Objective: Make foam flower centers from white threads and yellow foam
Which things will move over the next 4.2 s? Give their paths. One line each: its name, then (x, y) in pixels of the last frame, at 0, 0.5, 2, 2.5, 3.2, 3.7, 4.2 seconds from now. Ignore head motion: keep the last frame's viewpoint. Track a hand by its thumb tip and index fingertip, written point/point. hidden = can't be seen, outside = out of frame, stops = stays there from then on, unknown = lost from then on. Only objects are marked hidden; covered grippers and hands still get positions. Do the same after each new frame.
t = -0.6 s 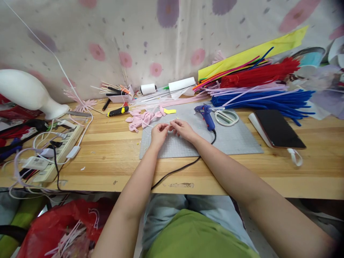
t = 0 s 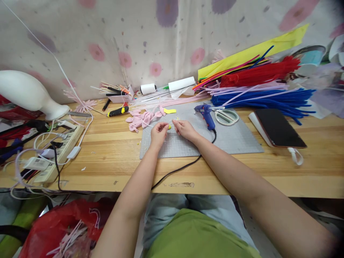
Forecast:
right hand: (172, 120)/(177, 131) (172, 121)/(176, 129) (172, 118)/(178, 132) (171, 124)/(172, 125) (174, 118)/(174, 128) (172, 122)/(177, 129) (173, 119)/(179, 130)

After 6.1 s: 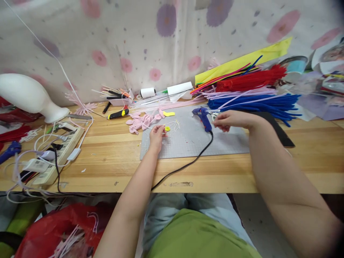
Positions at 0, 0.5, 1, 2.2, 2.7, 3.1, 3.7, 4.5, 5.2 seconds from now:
white-handled scissors: (217, 116) (220, 117) (243, 131) (181, 131) (181, 131) (181, 131) (181, 130) (181, 130) (183, 127)
right hand: (210, 124)/(216, 127) (223, 121)/(224, 120) (238, 126)/(239, 127) (183, 135)/(186, 130) (183, 135)/(186, 130) (183, 135)/(187, 130) (182, 133)/(187, 129) stops

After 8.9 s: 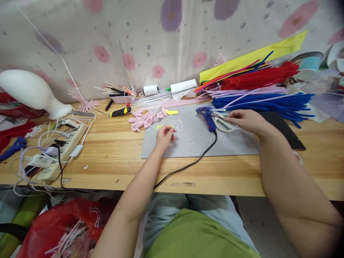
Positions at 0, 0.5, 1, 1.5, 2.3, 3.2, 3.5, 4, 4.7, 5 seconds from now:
small bunch of white threads: (173, 128) (173, 127) (172, 127) (170, 129) (171, 129) (171, 119) (164, 118) (153, 117) (151, 127) (150, 127)
left hand: (175, 128)/(172, 130) (176, 128)/(174, 130) (173, 127)/(172, 129) (173, 127)/(166, 128) (172, 129)/(167, 128) (177, 125)/(173, 118) (178, 122)/(175, 116) (156, 119)/(153, 113) (148, 127)/(151, 126) (146, 130)/(149, 131)
right hand: (222, 122)/(226, 123) (173, 127)/(173, 128) (177, 123)/(182, 129) (177, 123)/(183, 130) (178, 127)/(184, 133) (189, 112)/(193, 125) (188, 114)/(191, 126) (187, 117)/(189, 126) (184, 126)/(185, 126) (184, 126)/(185, 127)

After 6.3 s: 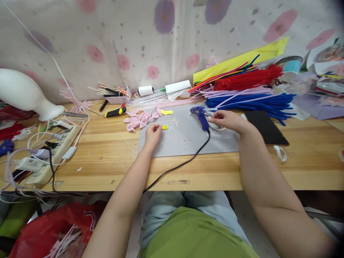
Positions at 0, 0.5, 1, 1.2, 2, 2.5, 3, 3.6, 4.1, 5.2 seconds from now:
blue hot glue gun: (200, 115) (201, 107) (185, 122) (183, 124) (183, 123) (183, 123) (183, 123) (190, 116) (194, 112) (195, 115)
small bunch of white threads: (160, 128) (162, 128) (162, 129) (163, 129) (163, 129) (163, 129) (163, 128) (155, 125) (145, 125) (148, 125)
left hand: (161, 127)/(161, 127) (163, 130)/(163, 131) (164, 130)/(163, 131) (163, 130)/(163, 131) (164, 130)/(163, 131) (164, 130)/(163, 131) (163, 131)/(163, 131) (157, 125)/(155, 126) (149, 122)/(145, 124) (151, 122)/(149, 125)
right hand: (205, 121)/(209, 122) (194, 115)/(196, 115) (181, 127)/(185, 131) (181, 129)/(184, 132) (180, 129)/(182, 131) (180, 129)/(182, 131) (180, 129)/(183, 131) (186, 121)/(189, 123) (193, 115)/(202, 111) (162, 119)/(162, 119)

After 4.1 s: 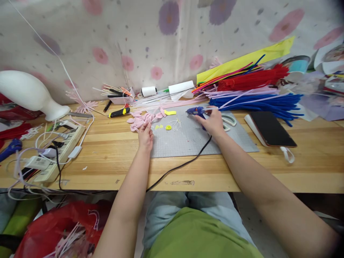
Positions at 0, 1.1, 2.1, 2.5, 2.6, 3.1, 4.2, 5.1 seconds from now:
small bunch of white threads: (149, 125) (152, 125) (171, 131) stops
left hand: (153, 122)/(149, 125) (155, 122)/(153, 125) (170, 132)/(170, 133) stops
right hand: (197, 116)/(206, 111) (166, 119)/(166, 119) (174, 130)/(175, 126) (174, 130)/(175, 127) (174, 130)/(175, 127) (173, 131)/(174, 127) (172, 131)/(172, 126) (173, 130)/(170, 125)

